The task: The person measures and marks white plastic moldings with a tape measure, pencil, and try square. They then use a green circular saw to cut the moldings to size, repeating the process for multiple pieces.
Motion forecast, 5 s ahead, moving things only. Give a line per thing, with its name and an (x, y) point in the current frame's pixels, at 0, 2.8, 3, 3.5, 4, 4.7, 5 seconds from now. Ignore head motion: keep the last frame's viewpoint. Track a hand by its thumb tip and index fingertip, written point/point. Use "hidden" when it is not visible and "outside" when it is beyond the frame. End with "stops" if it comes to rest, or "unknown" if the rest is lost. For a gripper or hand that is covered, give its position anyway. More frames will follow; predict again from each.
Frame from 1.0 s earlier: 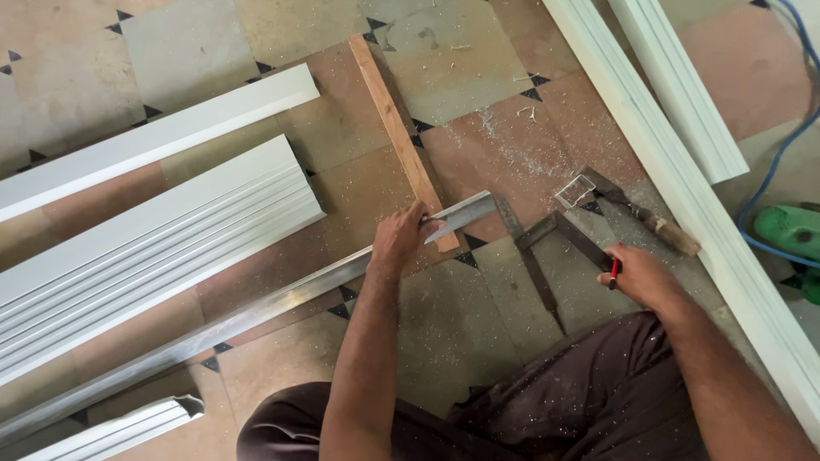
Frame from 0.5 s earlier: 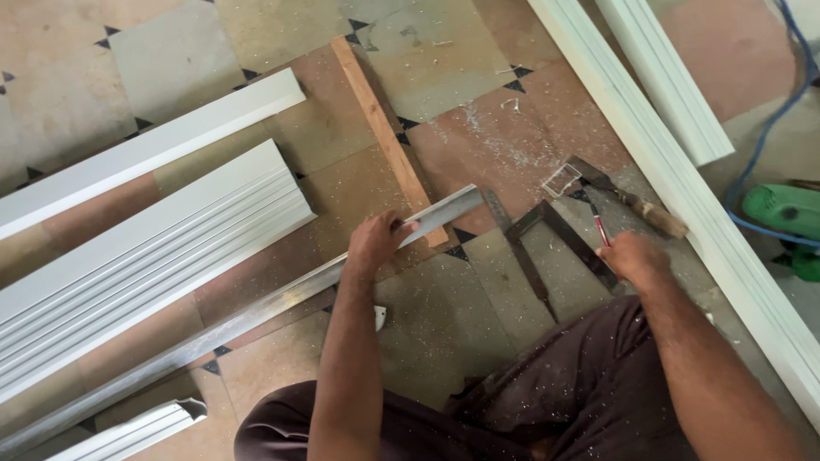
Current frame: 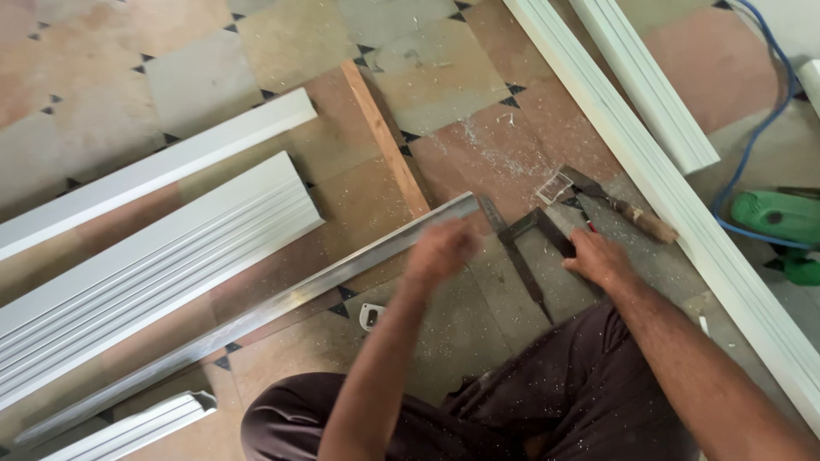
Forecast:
long aluminium angle strip: (263, 314) (267, 302) (270, 298) (274, 297) (275, 293) stops
dark metal try square: (547, 227) (456, 232) (460, 227) (466, 224) stops
green circular saw: (779, 223) hidden (663, 179) (541, 208) (531, 209) stops
left hand: (473, 239)/(468, 239) (411, 239)/(428, 197) (412, 232)/(431, 195) (418, 232)/(433, 196) (431, 233)/(429, 198) (439, 228)/(430, 197) (440, 228)/(432, 196)

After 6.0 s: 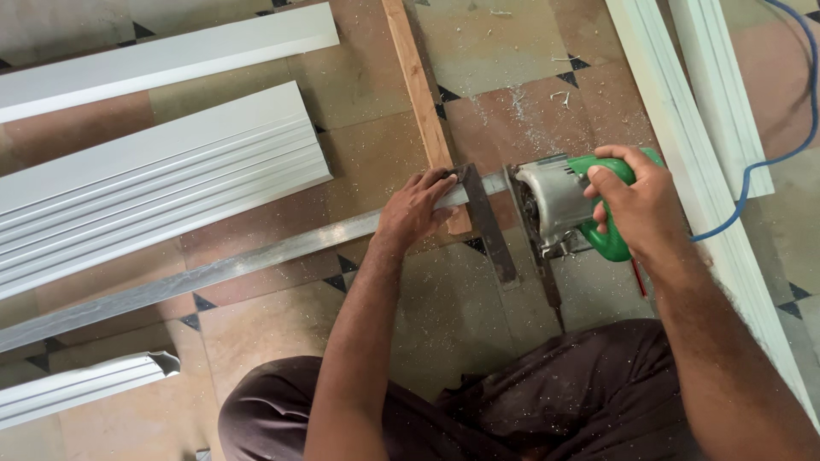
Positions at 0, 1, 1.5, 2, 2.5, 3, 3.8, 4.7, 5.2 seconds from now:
dark metal try square: (483, 211) (489, 213) (492, 208) (500, 204) (515, 200) (521, 195) (529, 190) (526, 191) (520, 192)
green circular saw: (577, 205) (556, 206) (551, 203) (549, 199) (547, 198) (546, 195) (550, 189) (546, 183) (538, 156)
left hand: (455, 214)/(451, 178) (456, 213)/(453, 178) (458, 212)/(455, 176) (462, 209)/(458, 174) (465, 207)/(463, 173) (469, 205)/(467, 172) stops
right hand: (591, 175)/(591, 157) (565, 176)/(564, 160) (565, 168)/(564, 154) (566, 162)/(565, 146) (567, 160)/(567, 144) (568, 156)/(570, 139) (572, 143)/(572, 127) (567, 136)/(567, 120) (555, 106)/(554, 90)

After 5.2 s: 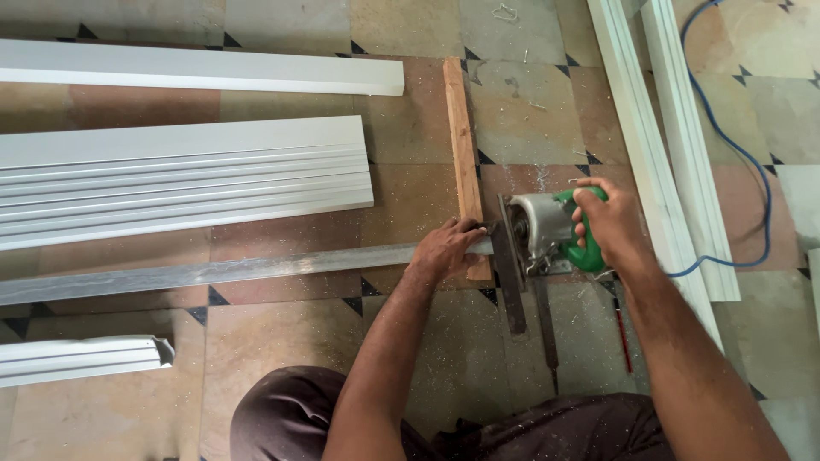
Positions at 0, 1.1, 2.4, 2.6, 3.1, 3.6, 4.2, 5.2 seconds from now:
long aluminium angle strip: (273, 266) (220, 278) (220, 278) (220, 278) (220, 278) (220, 278) (228, 281) (244, 282)
dark metal try square: (504, 265) (429, 263) (429, 263) (429, 263) (434, 273) (431, 350) (466, 353) (466, 353)
green circular saw: (555, 232) (665, 296) (646, 314) (638, 315) (618, 328) (603, 331) (581, 309) (562, 287)
left hand: (483, 261)/(483, 230) (556, 430)/(553, 421) (491, 352)/(490, 351) (450, 276)/(440, 255) (446, 258)/(440, 236) (426, 302)/(409, 277) (430, 274)/(417, 259) (438, 267)/(421, 263)
right hand: (578, 195)/(575, 184) (711, 295)/(713, 282) (725, 313)/(730, 305) (703, 309)/(712, 297) (665, 311)/(664, 295) (638, 311)/(634, 291) (609, 289)/(606, 269) (582, 270)/(583, 252)

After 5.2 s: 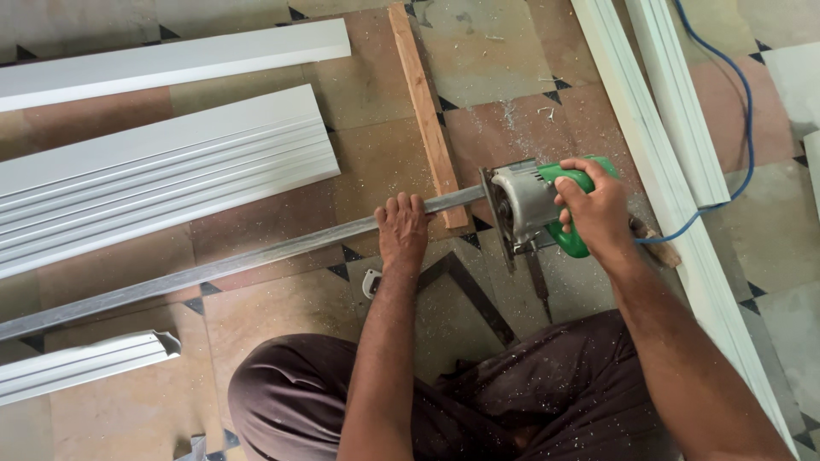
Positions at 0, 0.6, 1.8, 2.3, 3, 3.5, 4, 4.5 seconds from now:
long aluminium angle strip: (259, 257) (257, 258) (301, 255) (347, 228) (252, 232) stops
green circular saw: (545, 205) (545, 203) (718, 230) (776, 280) (733, 315) (731, 288) stops
left hand: (432, 212)/(416, 212) (432, 214)/(418, 212) (419, 222)/(408, 212) (401, 235)/(386, 224) (475, 296)/(479, 283) (514, 297)/(511, 299) (505, 319)/(503, 312) (505, 292)/(503, 284)
right hand: (559, 183)/(560, 167) (561, 176)/(560, 160) outside outside (771, 348)/(766, 336) (634, 394)/(618, 350) (559, 385)/(549, 321) (569, 357)/(542, 301)

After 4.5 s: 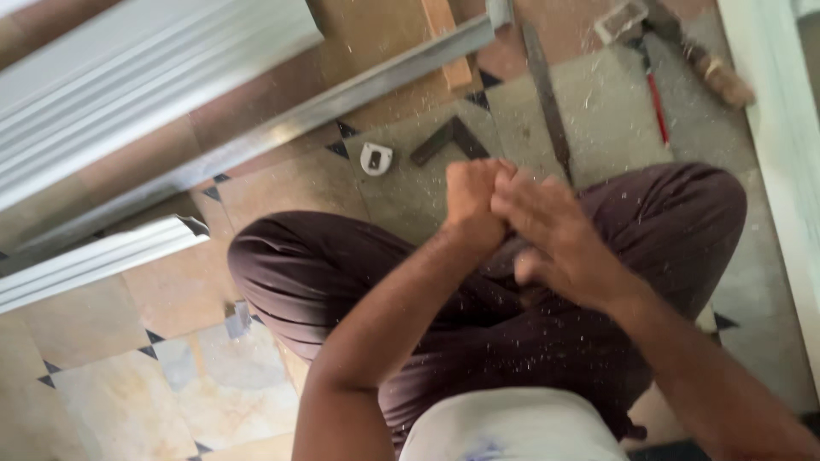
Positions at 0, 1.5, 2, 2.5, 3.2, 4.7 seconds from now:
small tape measure: (375, 159) (375, 159) (375, 159) (375, 159) (395, 175) (484, 265)
small aluminium angle piece: (500, 13) (460, 116) (386, 85) (177, 282) (288, 267) (336, 244)
left hand: (502, 194)/(501, 186) (437, 121)/(433, 114) (373, 93)/(363, 82) (185, 276)/(186, 276) (274, 247)/(287, 242) (303, 236)/(335, 216)
right hand: (530, 255)/(515, 199) (479, 101)/(465, 102) (473, 149)/(469, 147) (506, 167)/(504, 159) (397, 192)/(399, 161) (481, 253)/(482, 261)

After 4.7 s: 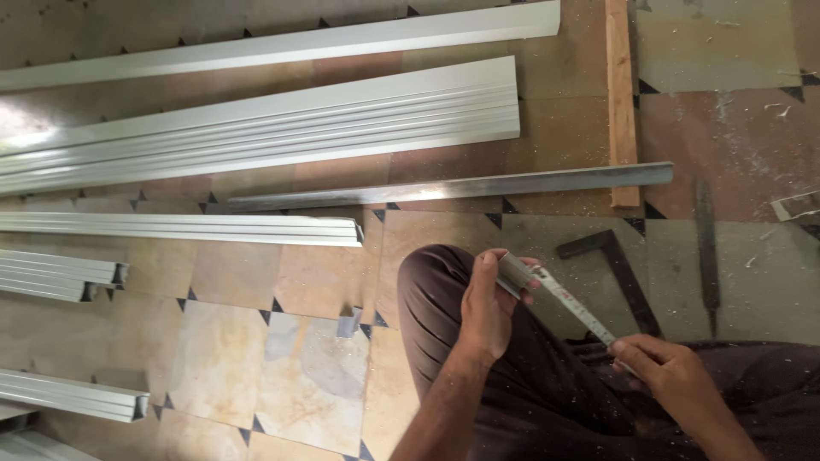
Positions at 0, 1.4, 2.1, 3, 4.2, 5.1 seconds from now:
long aluminium angle strip: (448, 188) (448, 188) (448, 188) (436, 196) (417, 192) (416, 189)
red pencil: outside outside outside outside (730, 163) (692, 183)
small tape measure: (624, 356) (623, 349) (589, 274) outside (707, 155) hidden
small aluminium angle piece: (514, 274) (361, 269) hidden hidden (330, 321) (330, 321)
left hand: (484, 257)/(511, 251) (334, 261)/(350, 247) (537, 260)/(524, 230) (581, 205)/(569, 204) (502, 185)/(495, 182) (499, 187)/(495, 179)
right hand: (620, 344)/(613, 353) (610, 335)/(605, 353) (600, 264)/(580, 255) outside (697, 159)/(689, 152) (654, 175)/(658, 169)

